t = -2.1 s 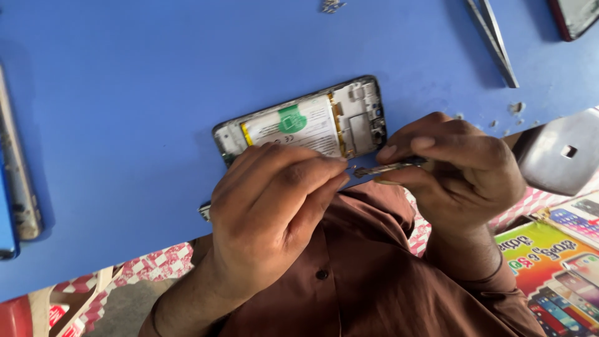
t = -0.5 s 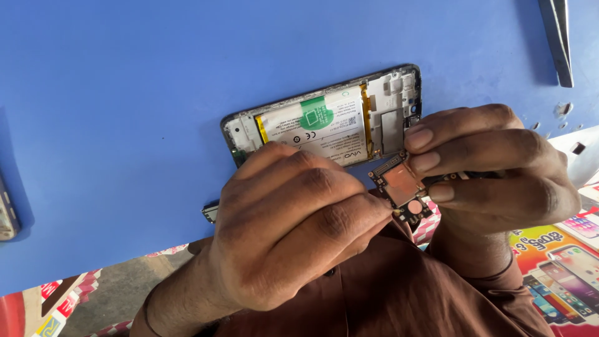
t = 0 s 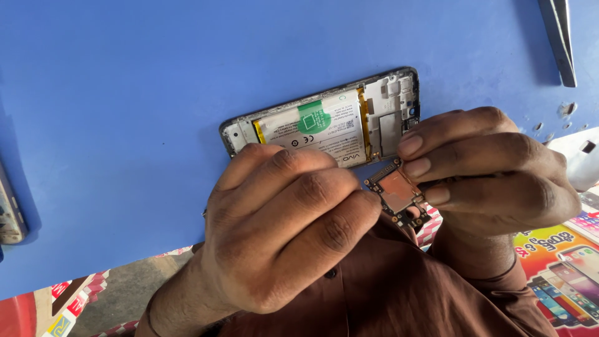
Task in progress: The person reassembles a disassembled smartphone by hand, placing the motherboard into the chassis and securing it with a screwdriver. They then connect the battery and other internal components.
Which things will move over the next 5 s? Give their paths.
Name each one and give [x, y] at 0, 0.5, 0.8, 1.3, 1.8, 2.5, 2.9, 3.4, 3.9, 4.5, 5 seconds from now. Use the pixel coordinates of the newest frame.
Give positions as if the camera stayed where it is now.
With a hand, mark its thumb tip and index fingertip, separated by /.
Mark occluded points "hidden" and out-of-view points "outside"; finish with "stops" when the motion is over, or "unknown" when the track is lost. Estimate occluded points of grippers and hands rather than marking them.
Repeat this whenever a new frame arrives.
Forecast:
phone motherboard with copper foil: [408, 185] [407, 191] [402, 192] [397, 192] [400, 193] [398, 191] [399, 193] [397, 192] [399, 195] [406, 195] [411, 198]
left hand: [379, 205]/[374, 196] [385, 211]/[381, 205] [381, 220]/[378, 210] [375, 222]/[376, 209] [380, 216]/[381, 210] [380, 212]/[380, 206] [384, 214]/[383, 206] [383, 217]/[377, 208] [392, 217]/[384, 210] [402, 208]/[383, 198] [397, 222]/[396, 180]
right hand: [412, 195]/[441, 185] [407, 202]/[442, 187] [408, 203]/[438, 188] [413, 197]/[437, 187] [424, 188]/[440, 180] [413, 179]/[432, 175] [408, 180]/[432, 176] [401, 179]/[428, 176] [405, 169]/[422, 178] [405, 184]/[436, 179] [422, 208]/[438, 188]

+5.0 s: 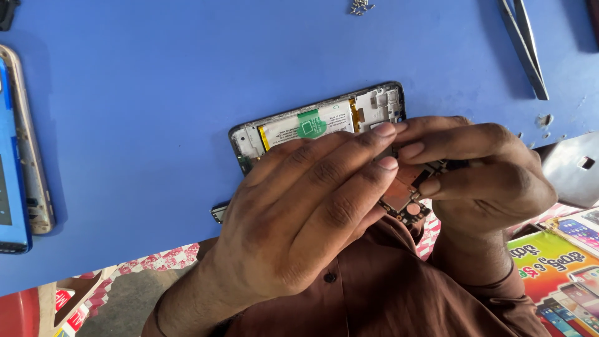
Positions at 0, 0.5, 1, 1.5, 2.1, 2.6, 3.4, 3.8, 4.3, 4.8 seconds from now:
phone motherboard with copper foil: [406, 183] [391, 203] [382, 187] [375, 149] [400, 109] [395, 109] stops
left hand: [394, 206]/[389, 158] [386, 216]/[400, 171] [378, 194]/[369, 150] [355, 173]/[345, 128] [330, 170]/[328, 163] [335, 170]/[333, 166] [345, 174]/[341, 171] stops
right hand: [416, 192]/[432, 176] [368, 222]/[392, 222] [421, 172]/[448, 114] [389, 144]/[404, 109] [420, 106]/[448, 77] [412, 106]/[436, 71] [417, 107]/[430, 73] [420, 104]/[430, 75] [417, 106]/[430, 70] [416, 108]/[427, 70]

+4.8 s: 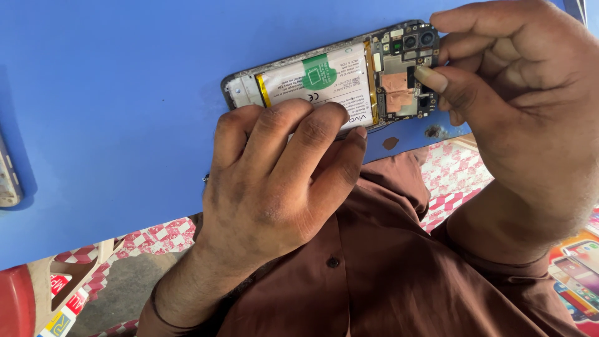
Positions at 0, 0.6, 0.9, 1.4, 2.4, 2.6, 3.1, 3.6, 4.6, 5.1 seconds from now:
phone motherboard with copper foil: [405, 74] [396, 74] [398, 73] [398, 73] [398, 73] [393, 91] [381, 112] [383, 110] [380, 115] [376, 113]
open phone chassis with white battery: [328, 82] [324, 84] [326, 82] [328, 78] [331, 85] [334, 94] [332, 106] [323, 103] [332, 103] [340, 112]
left hand: [356, 145]/[351, 141] [352, 145]/[346, 140] [352, 143]/[348, 136] [350, 138]/[357, 120] [364, 136]/[358, 120] [362, 137]/[363, 124] [344, 120]/[348, 107] [350, 128]/[341, 109] [354, 131]/[333, 115] [354, 115]/[335, 107]
right hand: [432, 67]/[447, 21] [426, 80]/[437, 35] [443, 87]/[460, 34] [474, 82]/[439, 65] [462, 68]/[442, 62] [402, 112]/[425, 62] [369, 143]/[384, 75] [369, 135]/[383, 73] [372, 122]/[384, 78] [369, 124]/[384, 84]

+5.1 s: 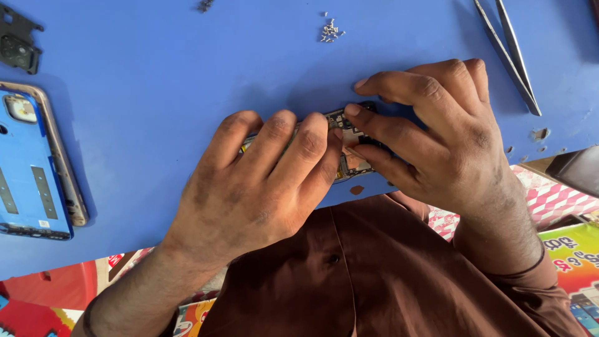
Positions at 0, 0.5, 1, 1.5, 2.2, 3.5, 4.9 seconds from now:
phone motherboard with copper foil: [356, 142] [354, 145] [354, 143] [351, 147] [356, 131] [362, 127] [367, 126]
open phone chassis with white battery: [323, 140] [334, 146] [322, 154] [312, 148] [306, 132] [306, 132] [322, 135]
left hand: [325, 149]/[309, 141] [336, 143]/[316, 131] [328, 135]/[301, 132] [333, 146]/[296, 133] [320, 150]/[313, 132] [342, 157]/[324, 135] [328, 131]/[332, 122]
right hand: [346, 154]/[358, 119] [347, 157]/[356, 121] [346, 154]/[356, 123] [340, 160]/[355, 123] [362, 136]/[367, 107] [355, 134]/[370, 108] [383, 114]/[384, 94]

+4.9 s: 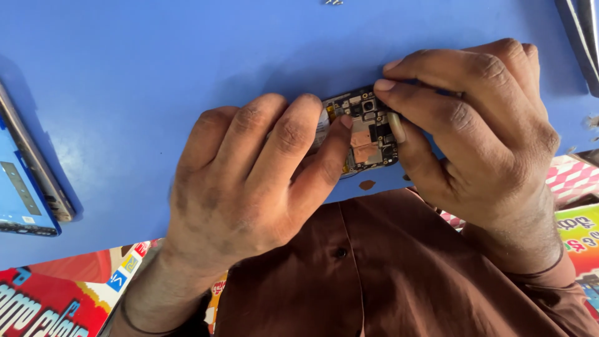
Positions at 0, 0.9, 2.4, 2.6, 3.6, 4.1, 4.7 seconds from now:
phone motherboard with copper foil: [369, 129] [371, 136] [373, 134] [374, 137] [363, 149] [362, 145] [368, 145]
open phone chassis with white battery: [320, 133] [314, 143] [344, 151] [343, 154] [303, 153] [300, 147] [330, 158]
left hand: [324, 133]/[329, 124] [344, 133]/[335, 119] [345, 129]/[332, 135] [341, 133]/[332, 134] [318, 143]/[322, 125] [302, 154]/[308, 135] [302, 154]/[305, 136]
right hand: [388, 113]/[390, 92] [394, 116]/[380, 105] [398, 122]/[381, 106] [394, 124]/[378, 111] [390, 122]/[375, 122] [385, 123]/[366, 119] [364, 136]/[353, 136]

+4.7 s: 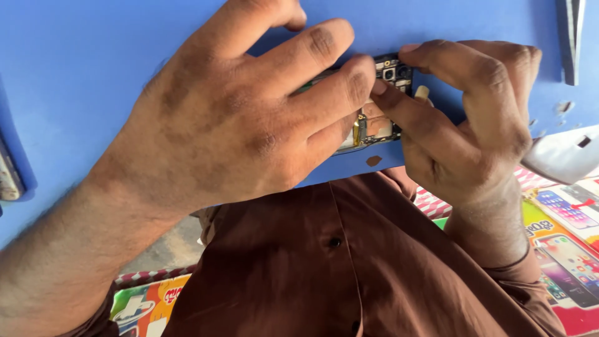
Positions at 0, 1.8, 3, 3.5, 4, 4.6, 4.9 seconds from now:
phone motherboard with copper foil: [386, 103] [391, 65] stops
open phone chassis with white battery: [342, 117] [336, 77] stops
orange precision screwdriver: hidden hidden [478, 65] [446, 46] [458, 56] [476, 19] [469, 24]
left hand: [321, 100]/[326, 81] [360, 91]/[359, 64] [310, 125]/[296, 19] [291, 93]/[285, 15] [280, 83]/[278, 12] [279, 80]/[281, 6] [284, 73]/[283, 4]
right hand: [384, 92]/[374, 88] outside [439, 62]/[567, 16] [416, 49]/outside [430, 48]/[495, 19] [442, 17]/[508, 3] [438, 23]/outside

